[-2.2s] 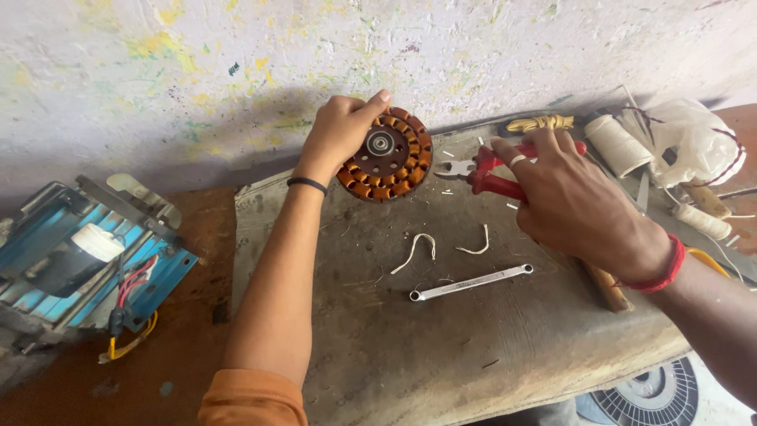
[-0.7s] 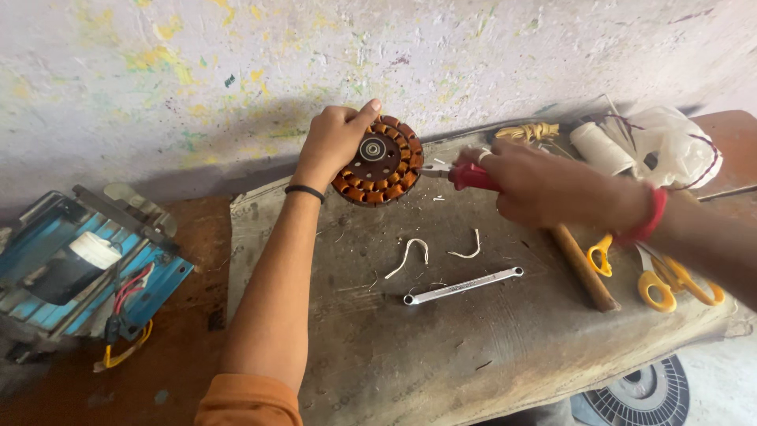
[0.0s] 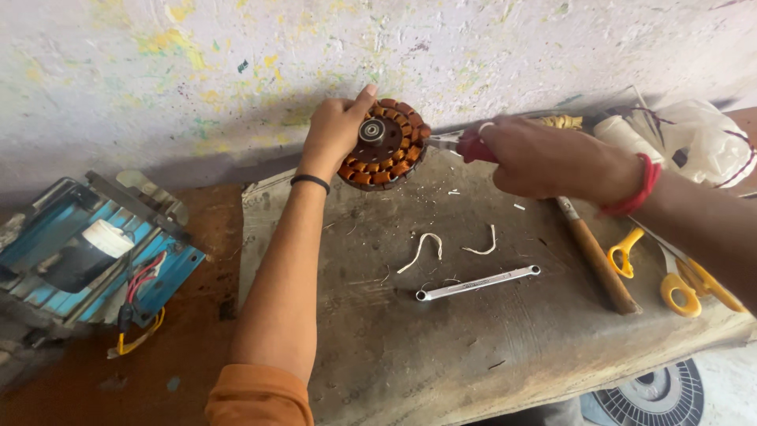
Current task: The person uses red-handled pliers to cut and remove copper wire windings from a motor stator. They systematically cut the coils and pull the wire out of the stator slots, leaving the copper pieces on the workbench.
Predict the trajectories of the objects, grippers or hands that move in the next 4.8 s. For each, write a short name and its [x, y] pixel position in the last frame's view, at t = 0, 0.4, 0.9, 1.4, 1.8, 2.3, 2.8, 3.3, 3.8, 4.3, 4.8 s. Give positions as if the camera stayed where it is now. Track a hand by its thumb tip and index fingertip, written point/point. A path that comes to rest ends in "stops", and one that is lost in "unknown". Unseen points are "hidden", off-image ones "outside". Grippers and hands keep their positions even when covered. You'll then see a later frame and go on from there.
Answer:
red-handled cutting pliers: [473, 144] [469, 155] [473, 166] [472, 134] [467, 135] [464, 141] [470, 131] [473, 136] [467, 133] [493, 155] [504, 201]
clump of cut copper wire: hidden hidden hidden hidden hidden [416, 124] [427, 136] [425, 121] [426, 132] [451, 147] [452, 219]
left hand: [374, 90]/[361, 130] [384, 92]/[369, 130] [387, 90]/[370, 130] [388, 93]/[373, 135] [390, 95]/[375, 133] [382, 93]/[363, 139] [388, 94]/[372, 134] [385, 92]/[365, 136] [393, 94]/[375, 134] [387, 94]/[363, 138] [376, 93]/[349, 136]
right hand: [507, 165]/[475, 155] [505, 160]/[481, 163] [507, 181]/[467, 163] [479, 141]/[477, 89] [478, 129]/[481, 113] [481, 153]/[459, 154] [469, 135]/[477, 104] [494, 152]/[476, 149] [486, 138]/[480, 133] [512, 169]/[502, 168] [525, 213]/[499, 203]

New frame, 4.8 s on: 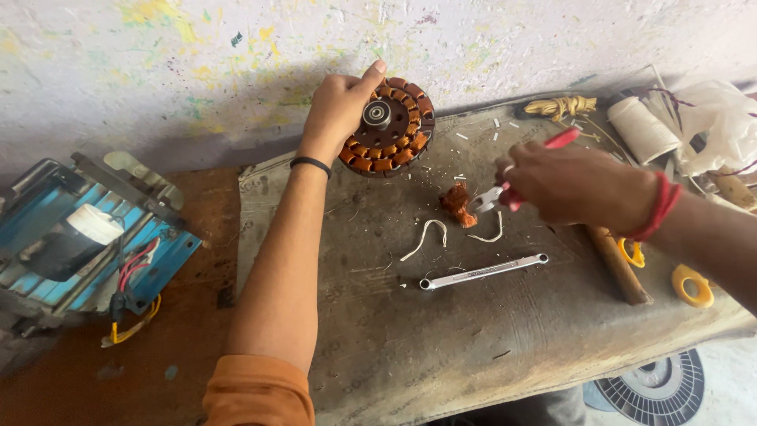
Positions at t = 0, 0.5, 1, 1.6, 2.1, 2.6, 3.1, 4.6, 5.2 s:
motor stator with copper coils: [386, 127] [382, 122] [385, 126] [384, 125] [383, 126] [402, 121] [440, 121] [386, 108] [379, 112]
red-handled cutting pliers: [516, 185] [516, 119] [524, 177] [524, 177] [513, 178] [499, 121] [497, 140] [442, 206] [444, 192]
clump of cut copper wire: [458, 204] [458, 204] [451, 195] [451, 217] [461, 219] stops
left hand: [382, 67]/[353, 113] [378, 62]/[369, 103] [383, 67]/[355, 113] [379, 67]/[349, 112] [370, 76]/[375, 92] [388, 82]/[393, 88] [434, 99]/[435, 100] [361, 75]/[360, 84] [355, 76]/[369, 74]
right hand: [537, 198]/[509, 186] [528, 138]/[511, 127] [437, 208]/[464, 195] [447, 204]/[449, 185] [515, 213]/[527, 176] [495, 124]/[484, 136] [482, 129]/[469, 134] [458, 221]/[435, 227] [456, 209]/[429, 212]

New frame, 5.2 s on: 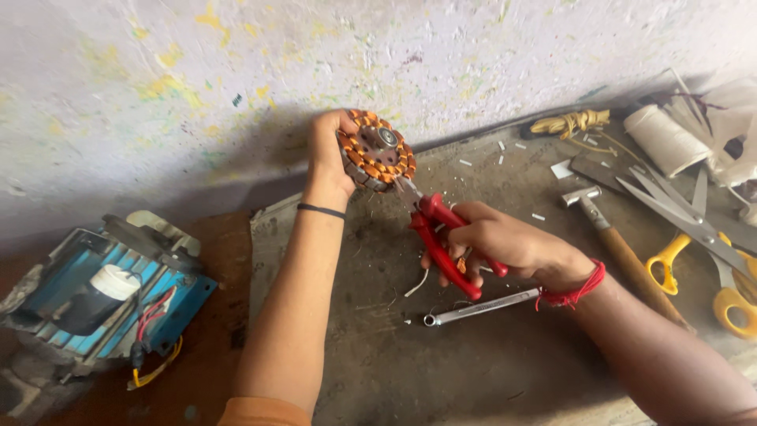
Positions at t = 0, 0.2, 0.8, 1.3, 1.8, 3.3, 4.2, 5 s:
red-handled cutting pliers: [440, 227] [440, 225] [438, 230] [430, 237] [420, 235] [403, 257] [420, 245] [419, 245]
left hand: [349, 121]/[363, 116] [352, 120]/[362, 117] [355, 121]/[358, 120] [359, 126]/[359, 133] [361, 128]/[364, 131] [368, 129]/[370, 134] stops
right hand: [454, 243]/[429, 247] [451, 241]/[421, 234] [447, 239]/[422, 238] [427, 237]/[410, 243] [401, 236]/[412, 259] [391, 277]/[392, 282] [428, 263]/[396, 262] [424, 266]/[392, 265]

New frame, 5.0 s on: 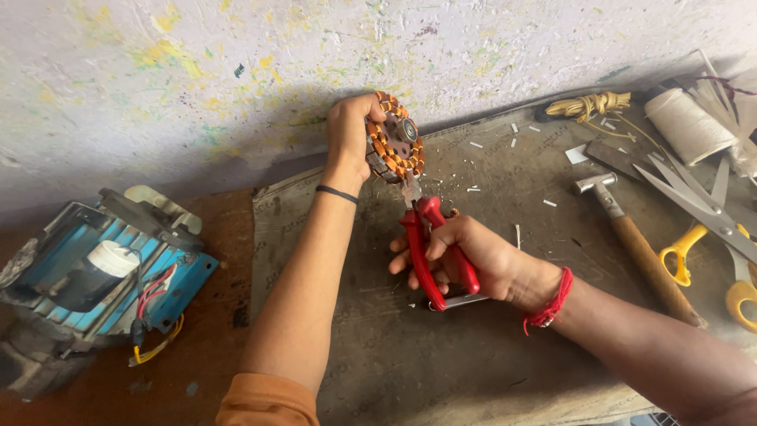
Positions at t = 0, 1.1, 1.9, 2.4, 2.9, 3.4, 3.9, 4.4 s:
right hand: [431, 251]/[398, 249] [428, 252]/[396, 249] [414, 227]/[411, 245] [429, 243]/[401, 248] [426, 230]/[406, 239] [403, 235]/[414, 245] [438, 235]/[404, 243] [410, 220]/[418, 234]

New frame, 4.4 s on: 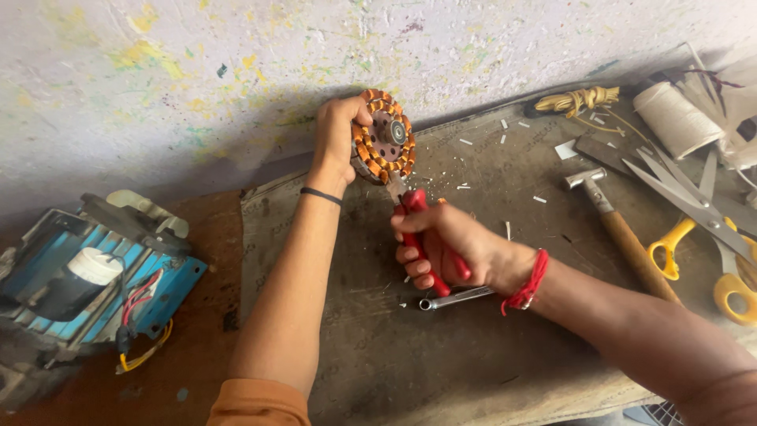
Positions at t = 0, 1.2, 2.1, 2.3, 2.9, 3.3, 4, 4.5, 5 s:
motor stator with copper coils: [382, 136] [350, 69] [390, 78] [388, 78] [398, 80] [398, 71] [397, 79] [405, 83] [412, 84]
red-handled cutting pliers: [419, 222] [450, 179] [479, 152] [475, 161] [486, 146] [473, 164] [444, 211] [452, 207] [451, 195]
left hand: [363, 113]/[362, 120] [306, 77]/[302, 62] [353, 86]/[339, 80] [354, 89]/[340, 75] [398, 106]/[366, 82] [381, 98]/[358, 64] [355, 101]/[348, 61] [357, 104]/[350, 65] [366, 97]/[364, 61]
right hand: [399, 221]/[407, 235] [453, 210]/[433, 189] [481, 155]/[482, 119] [477, 165]/[474, 143] [489, 156]/[495, 115] [479, 187]/[470, 160] [449, 239]/[414, 220] [460, 237]/[428, 226] [449, 225]/[447, 222]

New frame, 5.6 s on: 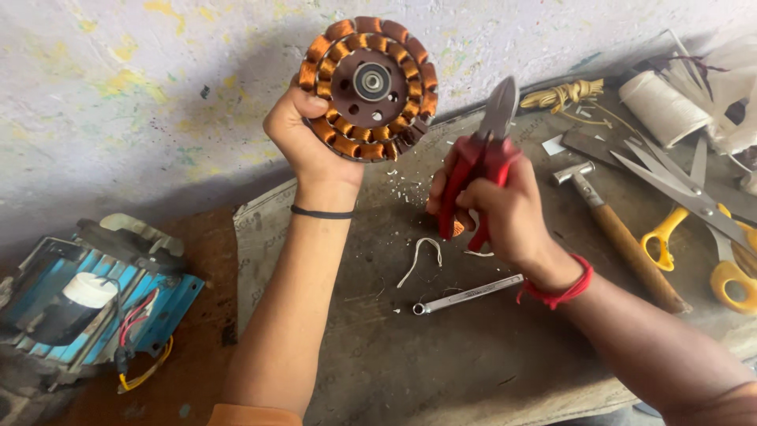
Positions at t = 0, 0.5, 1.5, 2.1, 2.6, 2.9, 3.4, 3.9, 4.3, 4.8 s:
motor stator with copper coils: [368, 89] [390, 128] [371, 142] [353, 139] [357, 140] [356, 140] [345, 126] [355, 123] stops
red-handled cutting pliers: [486, 160] [447, 188] [459, 157] [410, 231] [418, 228] [420, 225] [408, 231] stops
left hand: [315, 99]/[325, 72] [354, 110]/[368, 91] [346, 125]/[354, 107] [331, 121]/[326, 119] [334, 122]/[329, 122] [338, 124]/[332, 126] [328, 116]/[331, 98] [341, 112]/[342, 68] [334, 106]/[337, 68] [344, 107]/[340, 60]
right hand: [471, 198]/[452, 167] [440, 185]/[417, 171] [459, 205]/[425, 157] [432, 258]/[388, 238] [445, 254]/[404, 244] [445, 246]/[405, 231] [413, 261]/[395, 245] [378, 247]/[400, 259] [401, 264]/[393, 257] [419, 261]/[389, 244]

